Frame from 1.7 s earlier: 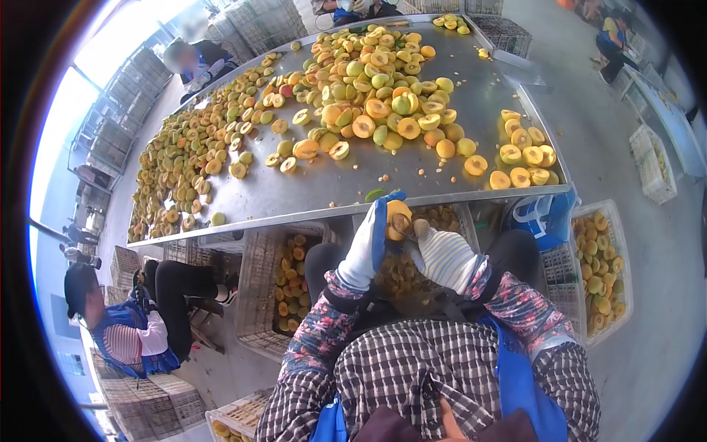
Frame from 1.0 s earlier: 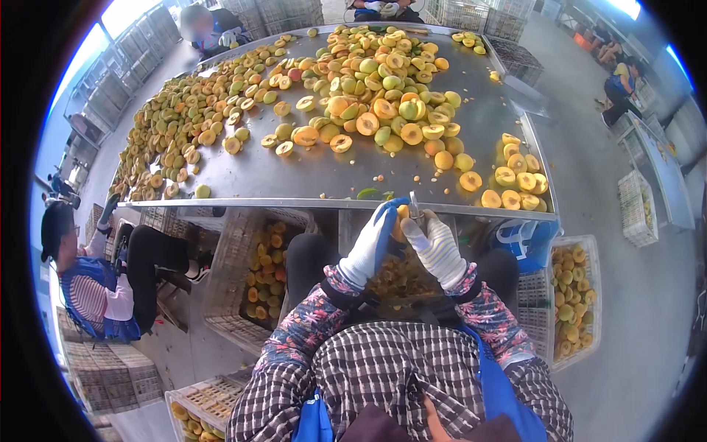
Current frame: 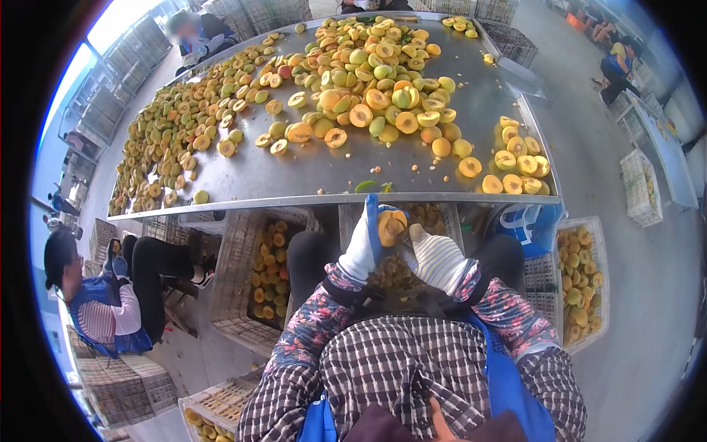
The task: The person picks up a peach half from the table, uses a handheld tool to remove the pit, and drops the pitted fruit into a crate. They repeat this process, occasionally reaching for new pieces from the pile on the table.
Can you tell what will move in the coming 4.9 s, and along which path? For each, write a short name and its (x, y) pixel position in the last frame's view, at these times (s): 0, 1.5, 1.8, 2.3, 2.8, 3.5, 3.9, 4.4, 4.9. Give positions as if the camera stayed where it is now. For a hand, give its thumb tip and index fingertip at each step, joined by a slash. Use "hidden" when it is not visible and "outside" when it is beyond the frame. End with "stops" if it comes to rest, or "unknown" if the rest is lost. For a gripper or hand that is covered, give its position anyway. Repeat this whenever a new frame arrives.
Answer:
metal pitting tool: (401, 232) (399, 243) (411, 244) (419, 244) (415, 225) (402, 217) (399, 225) (428, 202) (405, 231)
orange peach half: (336, 138) (336, 138) (336, 138) (336, 138) (362, 144) (393, 208) (391, 216) (396, 209) (393, 220)
left hand: (372, 198)/(402, 213) (396, 192)/(409, 216) (383, 206)/(377, 208) (318, 143)/(310, 148) (361, 131)/(366, 131) (399, 214)/(393, 189) (395, 207)/(395, 199) (375, 197)/(394, 194) (402, 221)/(403, 204)
right hand: (403, 248)/(410, 238) (411, 236)/(403, 257) (424, 239)/(414, 258) (421, 257)/(422, 237) (416, 243)/(419, 231) (404, 233)/(412, 221) (406, 239)/(409, 232) (424, 221)/(432, 208) (410, 241)/(417, 231)

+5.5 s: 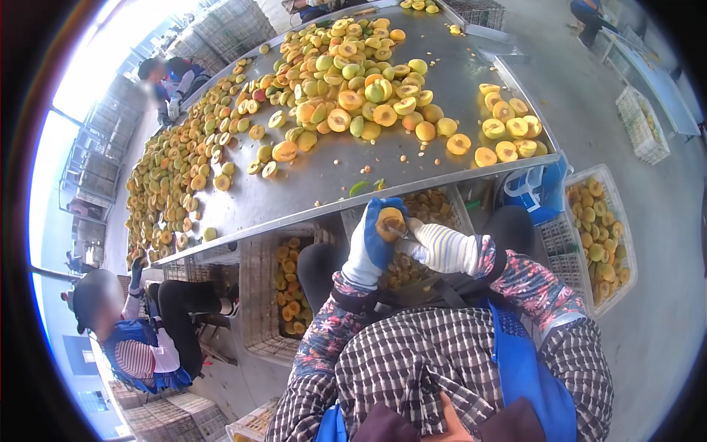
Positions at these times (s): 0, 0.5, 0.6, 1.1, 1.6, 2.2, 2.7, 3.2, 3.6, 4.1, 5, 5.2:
metal pitting tool: (400, 231) (396, 234) (396, 235) (437, 241) (418, 239) (413, 237) (390, 217) (394, 223) (394, 225) (394, 229) (411, 224) (439, 235)
orange peach half: (339, 120) (339, 120) (339, 120) (339, 120) (339, 120) (344, 149) (378, 208) (383, 218) (382, 215) (389, 217) (387, 209) (333, 225)
left hand: (379, 210)/(396, 206) (375, 202)/(398, 209) (381, 202)/(403, 213) (333, 230)/(332, 227) (321, 135)/(310, 119) (340, 140)/(340, 139) (349, 195)/(376, 186) (364, 202)/(378, 197) (367, 203)/(380, 196) (369, 192)/(392, 198) (366, 185)/(384, 187) (318, 210)/(327, 208)
right hand: (402, 247)/(404, 228) (395, 246)/(393, 241) (397, 242)/(399, 259) (436, 253)/(438, 238) (426, 249)/(425, 232) (419, 252)/(416, 229) (395, 231)/(402, 217) (399, 244)/(403, 225) (392, 239)/(391, 228) (394, 242)/(387, 231) (424, 226)/(418, 248) (435, 245)/(436, 229)

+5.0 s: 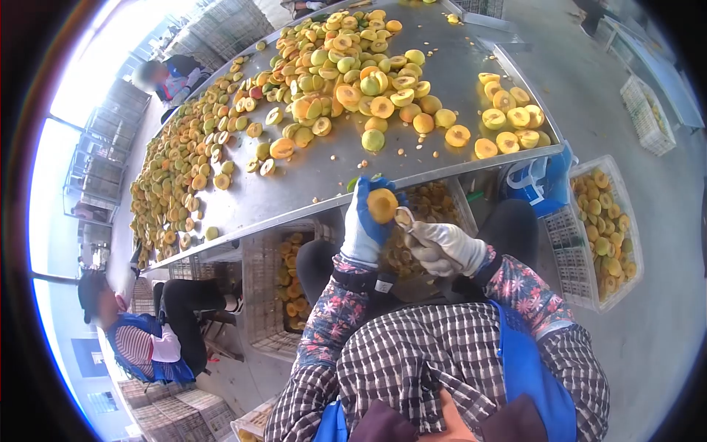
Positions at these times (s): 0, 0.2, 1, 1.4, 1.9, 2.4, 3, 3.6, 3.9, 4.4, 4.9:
metal pitting tool: (405, 221) (437, 230) (423, 208) (384, 208) (382, 224) (383, 224) (390, 221) (393, 226) (393, 231) (416, 228) (417, 222)
orange peach half: (382, 206) (328, 222) hidden hidden hidden hidden hidden hidden hidden hidden hidden
green-skinned peach half: (373, 140) (373, 140) (368, 144) (369, 201) (377, 215) (378, 214) (381, 211) (388, 212) (375, 206) hidden hidden
left hand: (360, 182)/(379, 183) (312, 208)/(321, 205) (363, 136)/(369, 130) (376, 196)/(377, 181) (346, 188)/(383, 195) (351, 188)/(390, 200) (354, 185)/(391, 194) (369, 184)/(403, 199) (353, 184)/(381, 183) (288, 222)/(278, 209) (389, 111)/(380, 98)
right hand: (419, 223)/(413, 246) (433, 241)/(435, 225) (429, 230)/(429, 207) (391, 226)/(397, 211) (389, 243)/(390, 226) (390, 242)/(382, 239) (393, 229)/(392, 248) (401, 228)/(397, 254) (405, 239)/(404, 255) (422, 239)/(430, 231) (421, 234)/(425, 227)

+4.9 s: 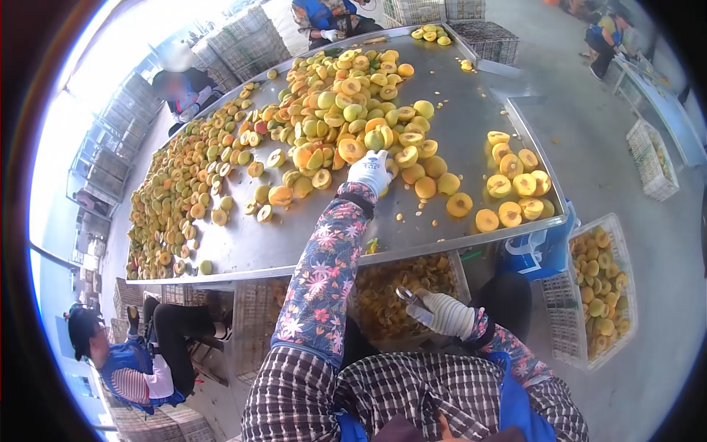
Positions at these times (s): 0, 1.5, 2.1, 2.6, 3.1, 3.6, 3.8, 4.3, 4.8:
metal pitting tool: (408, 297) (376, 312) (392, 309) (419, 299) (416, 283) (377, 294) (379, 301) stops
orange peach half: (390, 167) (368, 304) (349, 293) hidden hidden hidden hidden hidden hidden
yellow-orange peach half: (374, 191) (374, 191) (374, 191) (374, 191) (366, 201) (370, 283) (371, 292) (370, 297) (370, 298)
left hand: (392, 174)/(384, 157) (341, 268)/(377, 289) (323, 267)/(354, 278) (341, 222)/(333, 203) (361, 195)/(366, 185) (352, 262)/(378, 262) (350, 266)/(381, 273) (346, 270)/(380, 284) (345, 267)/(380, 281)
right hand: (410, 310)/(415, 301) (373, 329)/(373, 311) (400, 322)/(403, 321) (417, 314)/(427, 299) (418, 300)/(422, 284) (381, 310)/(393, 296) (383, 316)/(393, 301) (378, 324)/(384, 308) (381, 319)/(388, 307)

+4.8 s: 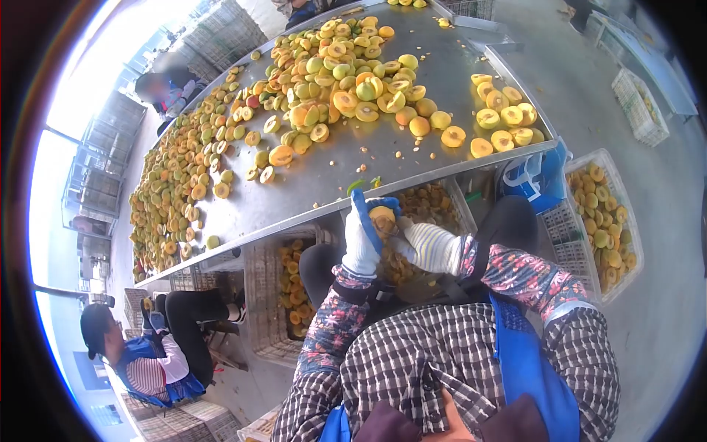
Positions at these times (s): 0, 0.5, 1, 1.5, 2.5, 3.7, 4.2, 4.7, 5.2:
metal pitting tool: (392, 231) (387, 233) (389, 234) (426, 240) (428, 227) (394, 223) (412, 216) (413, 223) (432, 192)
orange peach half: (453, 137) (453, 137) (453, 137) (453, 137) (391, 149) (385, 214) (380, 207) hidden hidden
left hand: (354, 191)/(389, 204) (346, 194)/(387, 204) (361, 187)/(395, 209) (285, 220)/(285, 219) (392, 144)/(394, 134) (355, 189)/(394, 199) (358, 183)/(387, 191) (268, 227)/(262, 222) (434, 126)/(430, 113)
right hand: (395, 244)/(400, 232) (386, 248)/(384, 233) (400, 228)/(400, 255) (429, 253)/(429, 235) (431, 239)/(434, 224) (402, 229)/(397, 250) (418, 229)/(414, 241) (420, 235)/(426, 229) (435, 206)/(432, 204)

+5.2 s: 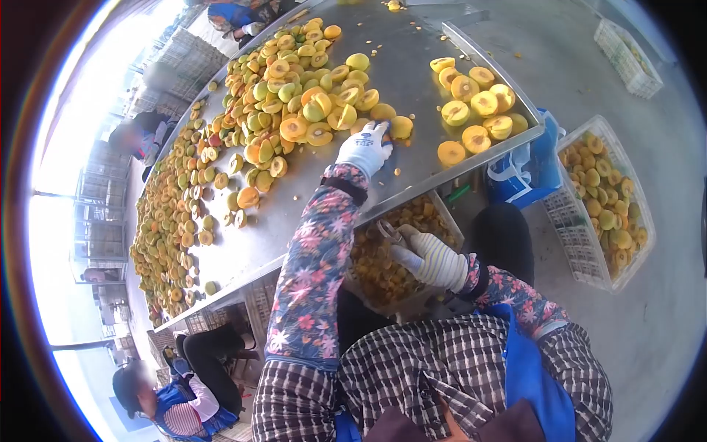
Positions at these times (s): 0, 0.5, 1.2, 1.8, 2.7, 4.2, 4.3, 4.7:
metal pitting tool: (389, 232) (373, 240) (355, 278) (350, 289) (385, 242) (350, 270) (342, 251) (357, 243)
orange peach half: (382, 137) (333, 218) (348, 266) (343, 260) hidden hidden hidden hidden
yellow peach half: (401, 127) (401, 127) (401, 127) (401, 127) (401, 127) (347, 267) (345, 266) (352, 272)
left hand: (389, 141)/(384, 125) (311, 207)/(337, 201) (318, 253)/(352, 256) (311, 246)/(352, 250) (368, 165)/(357, 145) (346, 277)/(337, 254) (352, 280)/(335, 256) (337, 277)/(349, 248)
right hand: (392, 252)/(394, 242) (378, 262)/(379, 251) (358, 297)/(365, 277) (368, 283)/(367, 310) (393, 262)/(389, 255) (346, 295)/(355, 267) (349, 286)/(356, 258) (360, 272)/(356, 257)

